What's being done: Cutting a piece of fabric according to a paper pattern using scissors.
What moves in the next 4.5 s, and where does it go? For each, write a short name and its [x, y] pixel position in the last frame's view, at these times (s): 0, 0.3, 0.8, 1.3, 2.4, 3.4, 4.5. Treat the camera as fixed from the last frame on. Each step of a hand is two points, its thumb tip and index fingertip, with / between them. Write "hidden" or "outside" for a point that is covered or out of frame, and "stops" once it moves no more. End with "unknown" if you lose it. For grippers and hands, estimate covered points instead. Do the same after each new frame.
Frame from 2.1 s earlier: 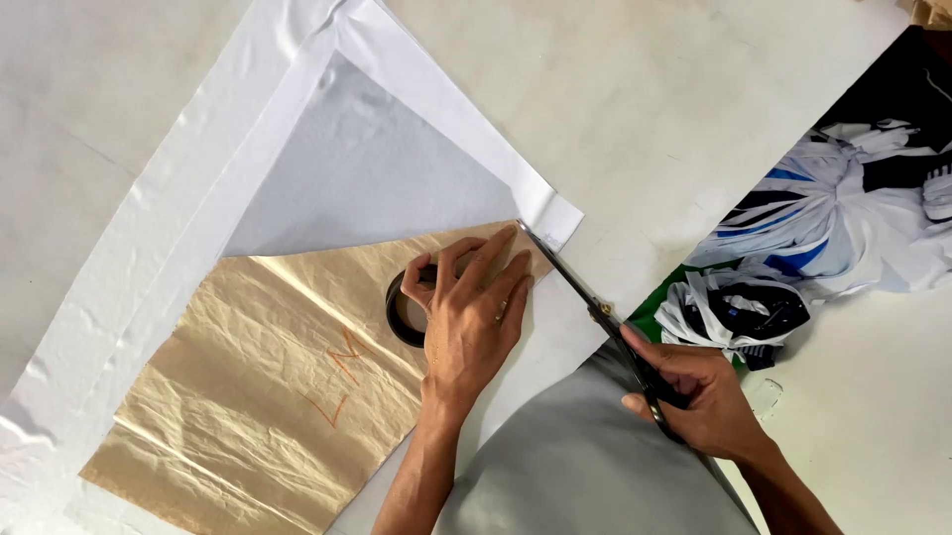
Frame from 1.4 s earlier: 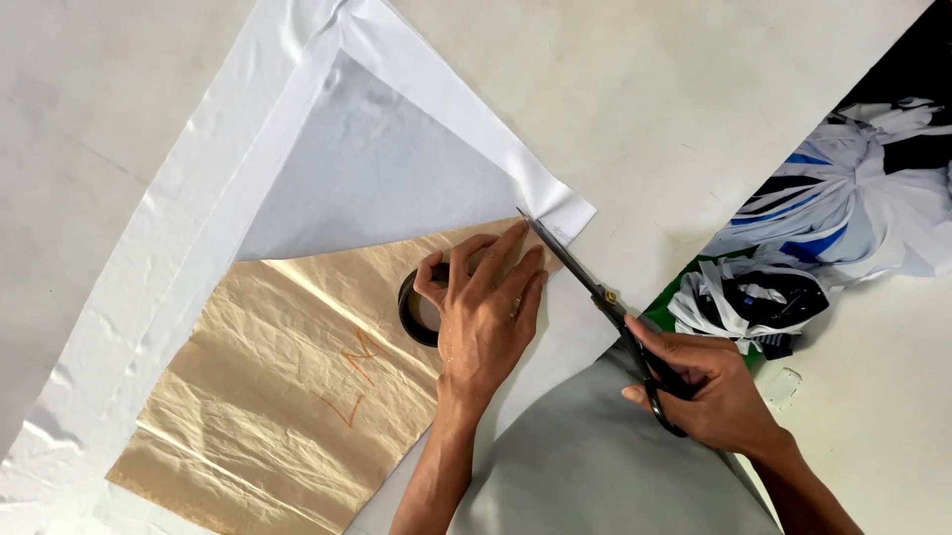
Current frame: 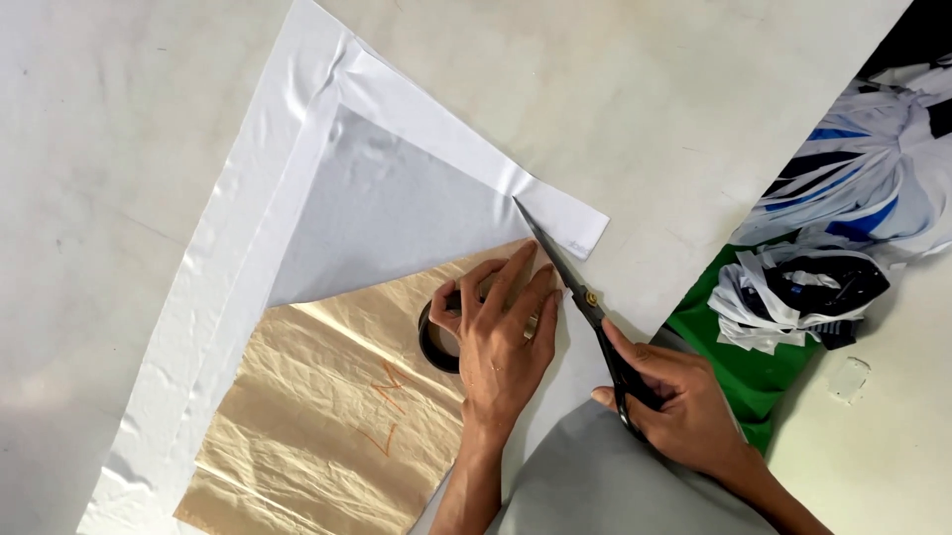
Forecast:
black tailor scissors: [589, 305] [578, 290] [570, 274] [563, 260] [714, 267] [702, 209] [675, 182]
left hand: [552, 285]/[555, 278] [547, 286]/[554, 280] [548, 287]/[555, 278] [548, 289]/[555, 280] [448, 329]/[435, 324] [386, 318]/[315, 333] [517, 271]/[454, 295]
right hand: [596, 396]/[603, 321] [580, 381]/[589, 309] [570, 363]/[581, 290] [564, 347]/[573, 278] [697, 349]/[738, 285] [814, 217]/[742, 189] [798, 182]/[706, 161]

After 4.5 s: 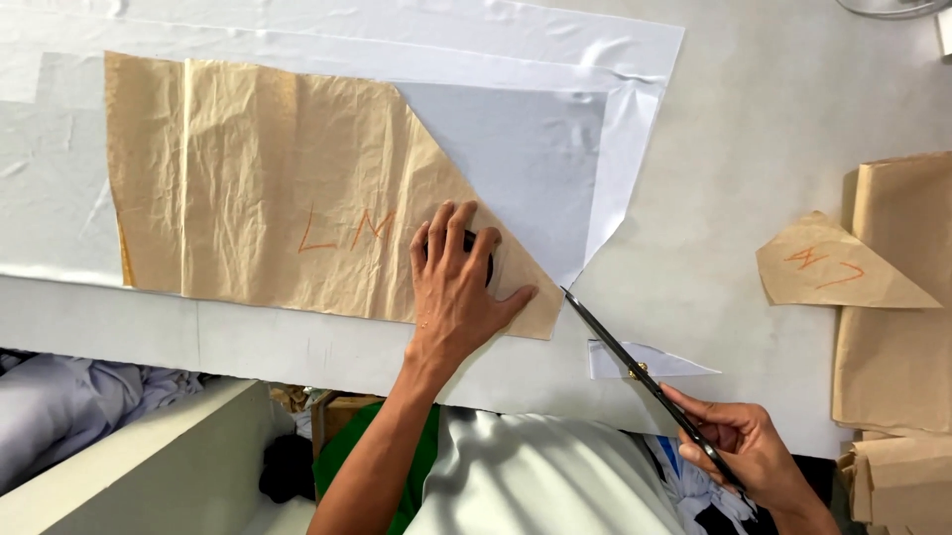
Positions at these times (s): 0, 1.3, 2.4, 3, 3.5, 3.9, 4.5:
black tailor scissors: [638, 372] [620, 357] [597, 329] [582, 313] [579, 307] [565, 293] [557, 278]
left hand: [531, 290]/[492, 250] [538, 295]/[491, 248] [534, 292]/[489, 247] [535, 300]/[493, 249] [476, 229]/[469, 216] [448, 206]/[448, 193] [457, 209]/[425, 151]
right hand: [679, 450]/[662, 385] [647, 433]/[643, 370] [626, 403]/[618, 342] [609, 385]/[601, 326] [609, 379]/[598, 323] [592, 362]/[583, 308] [585, 353]/[576, 297]

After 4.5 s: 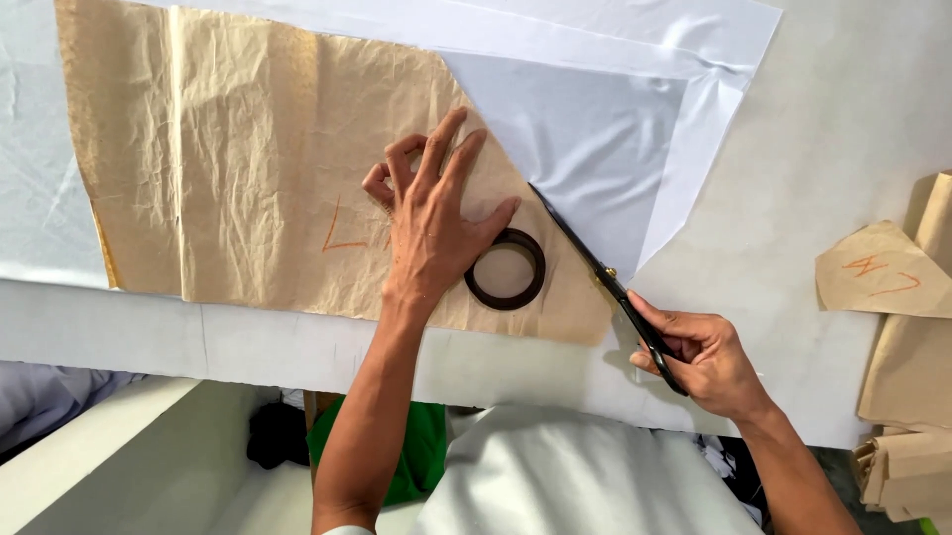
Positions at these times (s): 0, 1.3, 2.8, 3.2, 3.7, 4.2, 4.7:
black tailor scissors: [608, 278] [582, 247] [559, 214] [549, 203] [536, 186] [525, 173] [515, 159]
left hand: [512, 205]/[483, 138] [512, 190]/[464, 99] [516, 195]/[452, 86] [490, 158]/[452, 91] [494, 162]/[443, 77] [493, 159]/[442, 72] [492, 153]/[444, 72]
right hand: [638, 357]/[631, 300] [607, 330]/[606, 266] [582, 294]/[581, 230] [573, 283]/[571, 217] [558, 270]/[560, 205] [547, 259]/[549, 193] [529, 244]/[536, 177]

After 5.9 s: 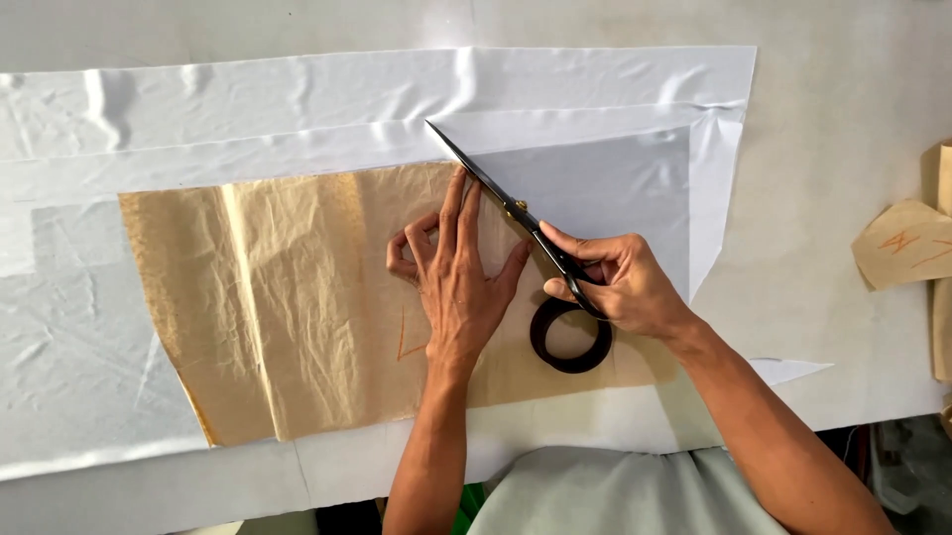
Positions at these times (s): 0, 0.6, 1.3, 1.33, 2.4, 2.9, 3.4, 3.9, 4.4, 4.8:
black tailor scissors: [516, 211] [495, 190] [453, 163] [449, 158] [790, 302] [748, 159] [640, 89] [650, 79] [626, 83] [656, 20]
large brown paper pattern marked LM: [364, 297] [364, 297] [364, 297] [364, 297] [389, 294] [394, 273] [406, 292] [495, 421] [536, 402] [549, 375]
large triangular grey and white fabric offcut: hidden hidden hidden hidden [613, 180] [613, 180] [603, 165] [619, 169] [619, 160] [625, 115]
left hand: [527, 236]/[479, 180] [517, 243]/[478, 185] [515, 245]/[475, 197] [515, 246]/[476, 198] [247, 363]/[195, 362] [220, 324]/[172, 323] [190, 355]/[181, 358] outside [491, 534]/[512, 526] [473, 532]/[496, 527]
right hand: [549, 287]/[538, 228] [520, 263]/[518, 207] [477, 232]/[476, 176] [474, 227]/[473, 172] [757, 373]/[797, 318] [692, 241]/[759, 179] [612, 182]/[652, 109] [622, 173]/[660, 97] [616, 171]/[639, 96] [651, 113]/[674, 30]

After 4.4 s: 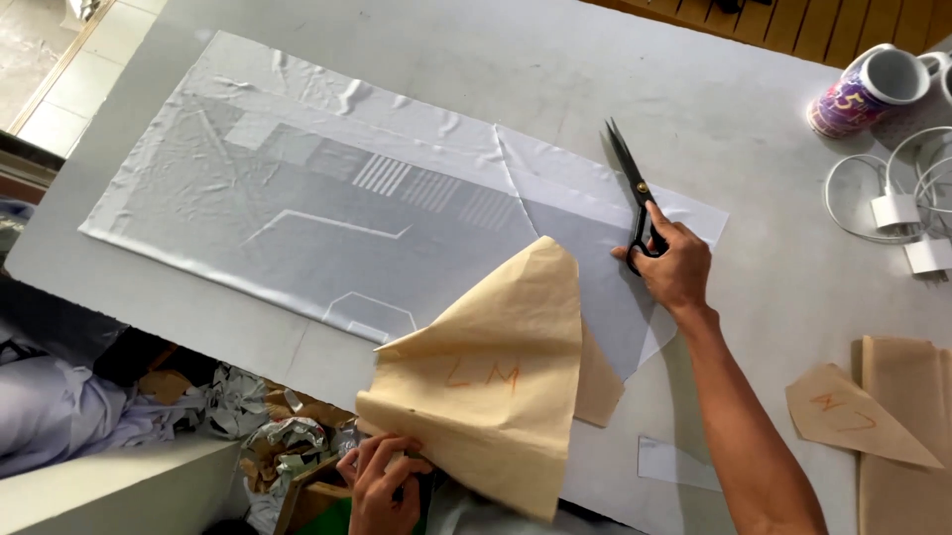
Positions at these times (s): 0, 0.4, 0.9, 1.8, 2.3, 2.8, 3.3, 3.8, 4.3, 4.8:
black tailor scissors: [641, 192] [670, 165] [619, 220] [596, 219] [597, 223] [575, 216] [559, 208] [541, 198] [523, 193] [506, 187]
large brown paper pattern marked LM: [495, 372] [513, 367] [519, 353] stops
large triangular grey and white fabric offcut: [625, 245] [638, 220] stops
left hand: [404, 474]/[424, 474] [386, 482]/[406, 490] [273, 368]/[247, 373] [290, 344]/[250, 363] stops
right hand: [620, 249]/[648, 204] [655, 222]/[679, 174] [671, 255]/[643, 225] [644, 246]/[618, 225] [645, 250]/[621, 229] [620, 250]/[598, 220] [602, 235]/[580, 211] [584, 226]/[563, 203] [567, 218]/[546, 197] [549, 211]/[527, 190]

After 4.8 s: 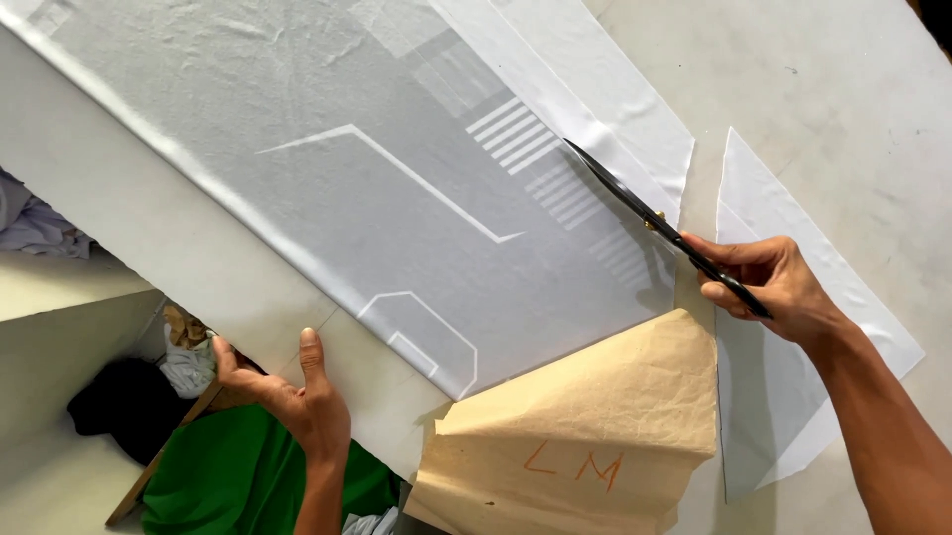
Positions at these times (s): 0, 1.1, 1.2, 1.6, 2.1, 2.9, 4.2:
black tailor scissors: [657, 223] [616, 180] [609, 170] [603, 164] [579, 145] [543, 98] [479, 30]
left hand: [301, 334]/[222, 338] [307, 335]/[225, 336] [307, 334]/[224, 336] [310, 334]/[226, 335] [311, 336]/[224, 336] [318, 333]/[224, 335] [340, 350]/[233, 342]
right hand: [705, 293]/[683, 242] [659, 249]/[642, 200] [651, 237]/[633, 188] [648, 231]/[628, 184] [615, 212]/[602, 163] [583, 165]/[568, 118] [518, 95]/[506, 48]

